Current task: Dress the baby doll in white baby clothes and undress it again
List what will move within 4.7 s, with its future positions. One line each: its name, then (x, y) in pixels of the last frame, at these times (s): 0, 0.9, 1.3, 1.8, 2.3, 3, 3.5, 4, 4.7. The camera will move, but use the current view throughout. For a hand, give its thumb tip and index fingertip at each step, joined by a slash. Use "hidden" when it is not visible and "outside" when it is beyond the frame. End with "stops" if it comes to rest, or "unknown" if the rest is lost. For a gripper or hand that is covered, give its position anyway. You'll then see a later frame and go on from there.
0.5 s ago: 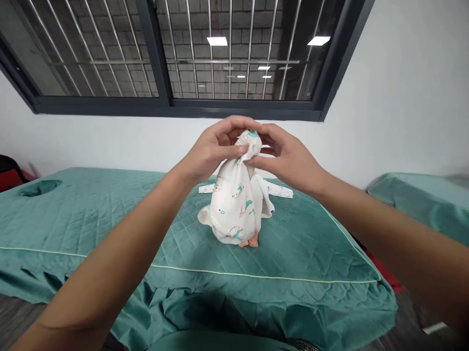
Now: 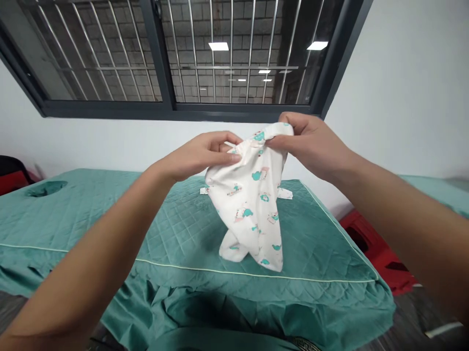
white printed baby pants: (251, 190) (254, 204) (248, 208) (243, 211) (238, 208) (246, 226) (247, 254) (246, 241) (252, 220)
left hand: (241, 160)/(245, 153) (244, 158)/(247, 160) (256, 205)/(259, 198) (247, 190)/(250, 192) (241, 189)/(245, 192) (258, 206)/(258, 204) (253, 234)/(254, 232) (258, 224)/(257, 221) (248, 203)/(252, 201)
right hand: (264, 141)/(284, 142) (260, 150)/(259, 160) (261, 157)/(264, 167) (246, 180)/(247, 184) (246, 208)/(241, 208) (260, 216)/(254, 209) (257, 233)/(254, 235) (260, 227)/(262, 229) (263, 213)/(261, 213)

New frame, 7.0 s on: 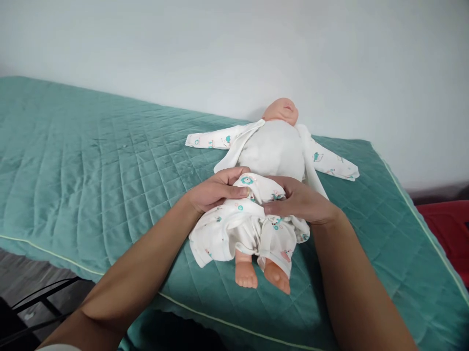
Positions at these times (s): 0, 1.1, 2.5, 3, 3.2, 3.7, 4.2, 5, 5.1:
white printed baby pants: (249, 222) (254, 227) (250, 228) (242, 223) (243, 221) (251, 228) (249, 225) (272, 289) (274, 293)
left hand: (253, 195)/(247, 188) (242, 219)/(258, 201) (241, 223)/(259, 198) (247, 191)/(241, 183) (247, 189)/(243, 184) (261, 214)/(265, 205) unknown
right hand: (261, 208)/(253, 196) (275, 189)/(283, 180) (249, 205)/(245, 193) (240, 222)/(242, 212) (243, 226)/(243, 216) (263, 193)/(270, 189) (255, 225)/(249, 210) (256, 242)/(258, 230) (259, 244)/(260, 236)

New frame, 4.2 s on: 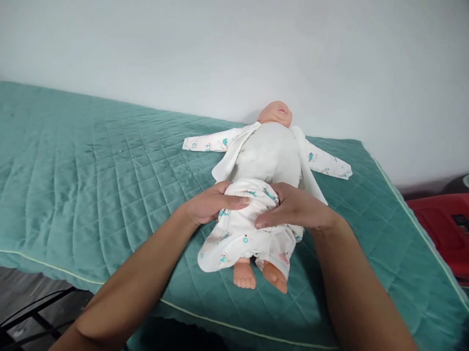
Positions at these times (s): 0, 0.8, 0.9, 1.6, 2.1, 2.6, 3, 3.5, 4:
white printed baby pants: (249, 226) (273, 287) (274, 290) (256, 273) (253, 256) (256, 230) (251, 226) (245, 234) (255, 232)
right hand: (255, 226)/(248, 211) (256, 242)/(258, 231) (259, 244)/(259, 237) (255, 253)/(261, 242) (260, 236)/(258, 226) (264, 211)/(255, 202) (266, 197)/(262, 194) (254, 232)/(243, 217) (256, 218)/(245, 213)

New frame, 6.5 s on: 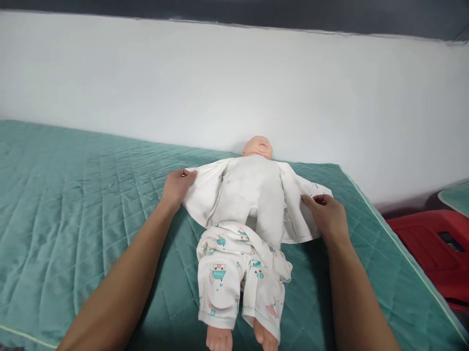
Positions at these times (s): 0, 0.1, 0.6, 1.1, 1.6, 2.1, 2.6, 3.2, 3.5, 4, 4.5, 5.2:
white printed baby pants: (241, 270) (241, 270) (241, 270) (241, 270) (239, 277) (242, 282) (241, 267) (245, 244) (245, 245) (246, 250) stops
white open-front baby shirt: (213, 187) (212, 188) (212, 173) stops
left hand: (198, 172)/(193, 180) (197, 175)/(193, 183) (213, 179)/(220, 173) (231, 185)/(230, 187) (248, 239)/(247, 238) (237, 268)/(238, 261) (244, 223)/(237, 233) (226, 184)/(212, 195) (229, 187)/(217, 197) (237, 199)/(227, 201) (233, 189)/(228, 195) unknown
right hand: (304, 195)/(310, 201) (306, 196)/(311, 202) (294, 195)/(295, 194) (248, 232)/(263, 243) (251, 282)/(255, 263) (255, 265)/(253, 259) (255, 230)/(256, 226) (282, 205)/(285, 201) (282, 201)/(288, 197) (271, 204)/(276, 198) (269, 205)/(268, 203) (276, 228)/(279, 223)

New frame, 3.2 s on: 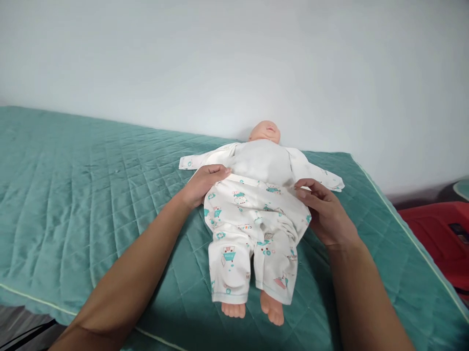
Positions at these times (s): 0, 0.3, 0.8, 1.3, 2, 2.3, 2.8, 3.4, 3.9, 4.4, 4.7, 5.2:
white printed baby pants: (254, 229) (254, 229) (253, 234) (251, 233) (249, 233) (249, 235) (253, 236) (254, 237) (258, 236) (261, 237) (260, 236) (264, 233)
left hand: (235, 168)/(220, 180) (238, 173)/(224, 183) (246, 184)/(235, 187) (242, 174)/(236, 181) unknown
right hand: (294, 190)/(295, 187) (292, 186)/(298, 183) (281, 189)/(286, 184) (279, 190)/(277, 189) (285, 214)/(288, 210) (285, 209)/(288, 206) (290, 193)/(287, 194) (286, 194)/(287, 196) (285, 208)/(291, 203) (291, 197)/(293, 191) (286, 199)/(291, 189) (282, 194)/(286, 190)

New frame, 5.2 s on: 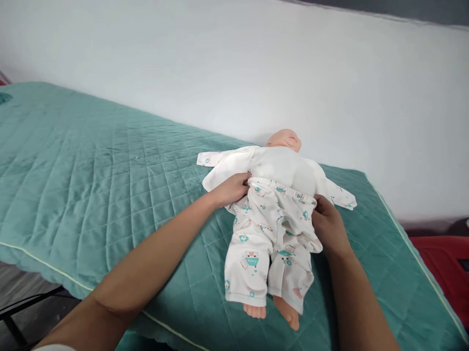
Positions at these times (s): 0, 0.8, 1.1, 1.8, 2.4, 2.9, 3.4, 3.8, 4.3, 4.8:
white printed baby pants: (272, 239) (266, 240) (265, 240) (266, 236) (267, 231) stops
left hand: (253, 192)/(262, 189) (241, 178)/(247, 173) (258, 178)/(259, 177) (265, 171)/(259, 172) (256, 169)/(254, 170) (248, 180)/(247, 180) (249, 168)/(246, 172) (247, 182)/(250, 178) (243, 187)/(251, 180) (249, 184)/(255, 180)
right hand: (297, 204)/(301, 200) (308, 198)/(311, 196) (295, 207)/(303, 203) (294, 189)/(297, 195) (303, 184)/(303, 192) (303, 191)/(301, 197) (299, 196)/(300, 199) (300, 198)/(299, 202) (302, 200)/(302, 200) (298, 202)/(294, 196)

